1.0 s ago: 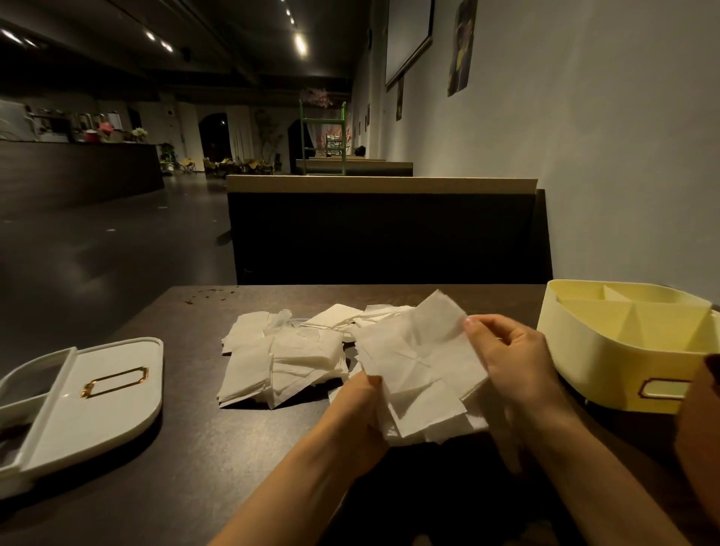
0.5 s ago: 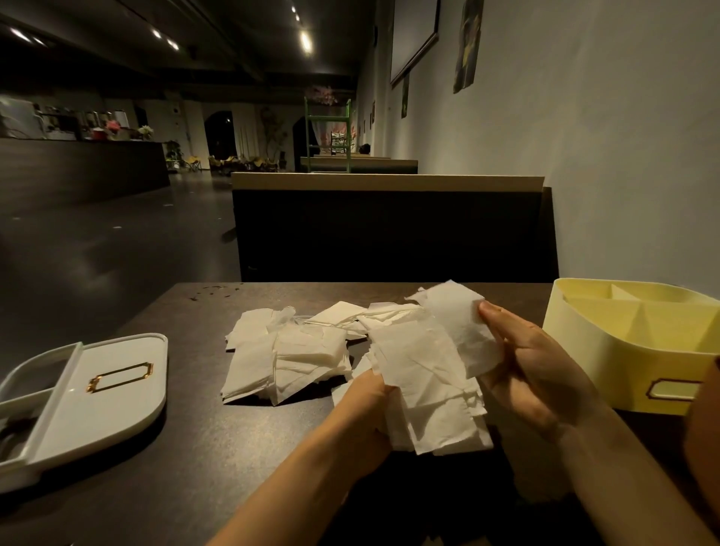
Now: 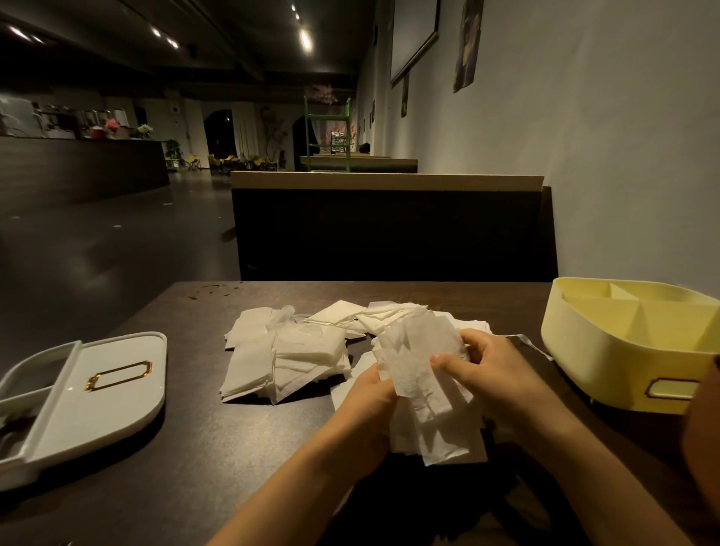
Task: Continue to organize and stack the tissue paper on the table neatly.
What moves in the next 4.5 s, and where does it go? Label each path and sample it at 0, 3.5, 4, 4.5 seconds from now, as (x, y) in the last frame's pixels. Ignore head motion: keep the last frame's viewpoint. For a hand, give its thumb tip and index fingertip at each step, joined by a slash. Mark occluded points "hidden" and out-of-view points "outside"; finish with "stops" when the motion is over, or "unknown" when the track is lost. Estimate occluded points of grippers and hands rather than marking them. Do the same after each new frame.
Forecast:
right hand: (427, 353)/(428, 345) (459, 352)/(454, 356) (444, 373)/(408, 367) (459, 361)/(422, 345)

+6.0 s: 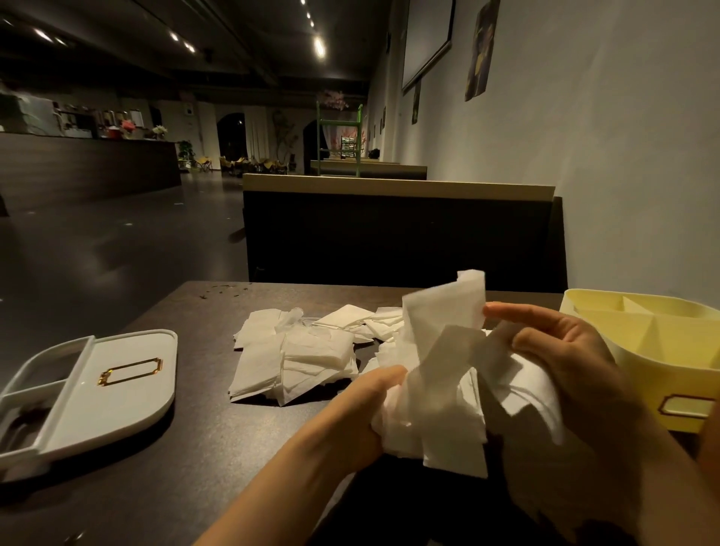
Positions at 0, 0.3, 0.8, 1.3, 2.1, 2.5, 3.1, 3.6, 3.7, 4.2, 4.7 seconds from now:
stack of white tissues: (439, 394) (426, 401) (432, 396) (427, 402) (436, 398) (438, 405) (441, 410) (435, 399) (436, 400) (439, 401) (436, 393)
left hand: (429, 384)/(441, 382) (411, 377)/(422, 380) (415, 383)/(429, 380) (417, 383)/(415, 384) (420, 354)/(444, 375) (427, 352)/(446, 365) (430, 355)/(445, 367) (431, 380)/(445, 376) (436, 377)/(442, 364) (442, 384)/(449, 369) (420, 358)/(427, 373)
right hand: (506, 338)/(483, 314) (522, 337)/(525, 323) (480, 374)/(454, 362) (516, 320)/(499, 296) (504, 355)/(484, 355) (494, 356)/(498, 358) (481, 363)/(460, 364) (461, 352)/(460, 330) (455, 356)/(455, 339) (461, 358)/(453, 361) (520, 350)/(487, 323)

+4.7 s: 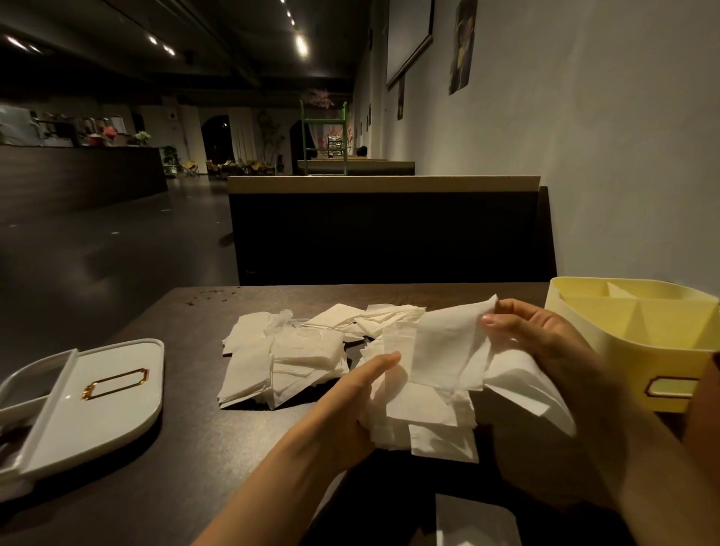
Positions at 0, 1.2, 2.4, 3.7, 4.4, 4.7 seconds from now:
stack of white tissues: (425, 388) (422, 391) (422, 386) (421, 376) (408, 367) (404, 365)
left hand: (409, 354)/(417, 368) (418, 374)/(419, 362) (406, 350)/(425, 355) (401, 370)/(403, 359) (387, 360)/(398, 348) (381, 354)/(389, 344)
right hand: (504, 341)/(473, 315) (447, 348)/(437, 326) (431, 349)/(439, 302) (504, 308)/(488, 305) (475, 325)/(457, 332) (471, 366)/(463, 364)

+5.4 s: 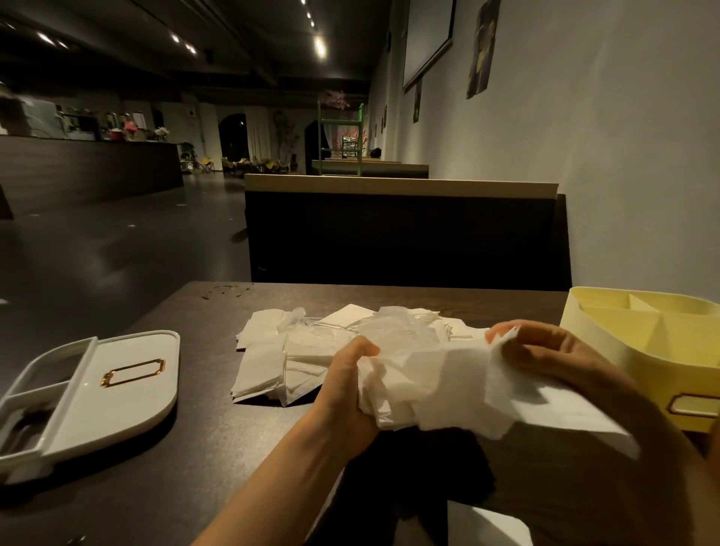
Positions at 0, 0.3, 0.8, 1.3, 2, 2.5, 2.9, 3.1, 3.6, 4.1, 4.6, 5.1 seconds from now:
stack of white tissues: (422, 377) (442, 386) (447, 389) (435, 379) (439, 397) (428, 386) (413, 356) (395, 375) (339, 474) (346, 475) (347, 484) (347, 486)
left hand: (389, 350)/(405, 357) (410, 348)/(426, 355) (437, 348)/(441, 349) (423, 356)/(423, 355) (436, 329)/(436, 352) (432, 360)/(428, 359) (405, 331)/(397, 321) (362, 377)/(357, 347) (335, 503)/(335, 410) (307, 394)/(314, 414) (346, 537)/(313, 394) (330, 432)/(321, 418)
right hand: (573, 390)/(498, 354) (534, 371)/(475, 333) (467, 346)/(451, 322) (478, 336)/(466, 322) (440, 347)/(438, 364) (425, 353)/(443, 340) (425, 385)/(426, 339) (415, 404)/(420, 343) (361, 538)/(351, 405) (356, 536)/(365, 388) (366, 499)/(376, 391) (367, 445)/(376, 411)

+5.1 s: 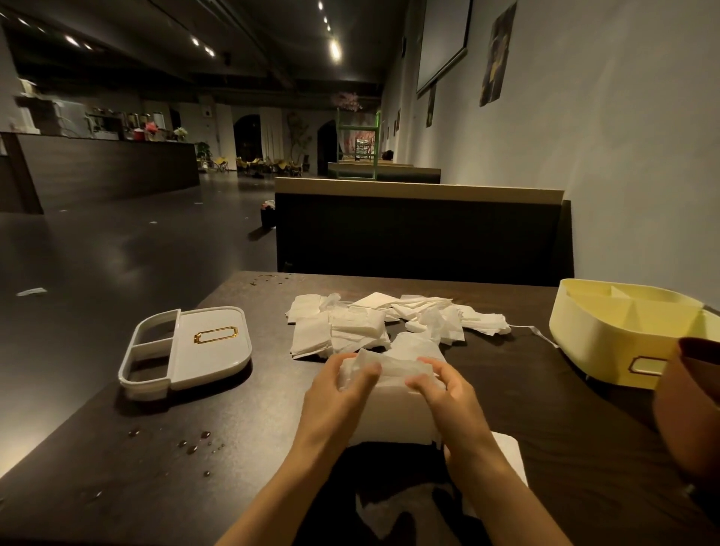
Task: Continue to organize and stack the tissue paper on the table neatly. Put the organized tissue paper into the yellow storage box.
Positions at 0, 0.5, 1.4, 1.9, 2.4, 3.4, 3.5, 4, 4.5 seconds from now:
stack of white tissues: (391, 400) (382, 400) (383, 410) (387, 398) (388, 404) (414, 377) (432, 366) (615, 275) (674, 308)
left hand: (385, 358)/(376, 353) (347, 355)/(355, 346) (381, 349)/(379, 359) (376, 397)/(367, 360) (372, 345)/(374, 352) (397, 366)/(399, 356) (412, 354)/(412, 352) (595, 272)/(582, 282) (647, 304)/(621, 308)
right hand: (403, 378)/(408, 358) (411, 358)/(410, 365) (423, 338)/(415, 371) (405, 403)/(407, 354) (413, 343)/(408, 362) (425, 347)/(425, 360) (450, 360)/(448, 356) (627, 273)/(635, 278) (681, 313)/(685, 309)

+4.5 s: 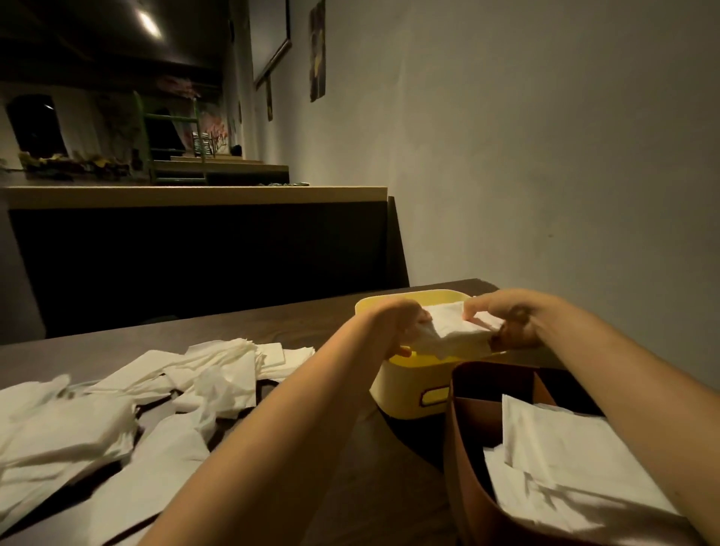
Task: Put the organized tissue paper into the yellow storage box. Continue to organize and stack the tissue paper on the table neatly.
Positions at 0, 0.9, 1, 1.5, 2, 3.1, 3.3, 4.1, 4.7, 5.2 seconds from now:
stack of white tissues: (452, 326) (406, 398) stops
crumpled white tissue: (223, 388) (223, 388) (223, 388) (223, 388) (223, 388) (212, 392) (215, 390) (213, 489) outside (150, 544)
left hand: (432, 324)/(415, 326) (369, 363)/(367, 358) (372, 363)/(368, 359) (364, 307)/(365, 313) (120, 388)/(133, 379) (54, 442)/(70, 425) (56, 443)/(70, 426) (58, 445)/(75, 433) (82, 454)/(98, 443) (140, 456)/(195, 472)
right hand: (461, 327)/(467, 316) (420, 363)/(428, 357) (420, 362)/(428, 357) (392, 317)/(401, 314) (178, 451)/(186, 410) (198, 414)/(209, 371) (216, 403)/(225, 375) (197, 475)/(201, 469) outside outside

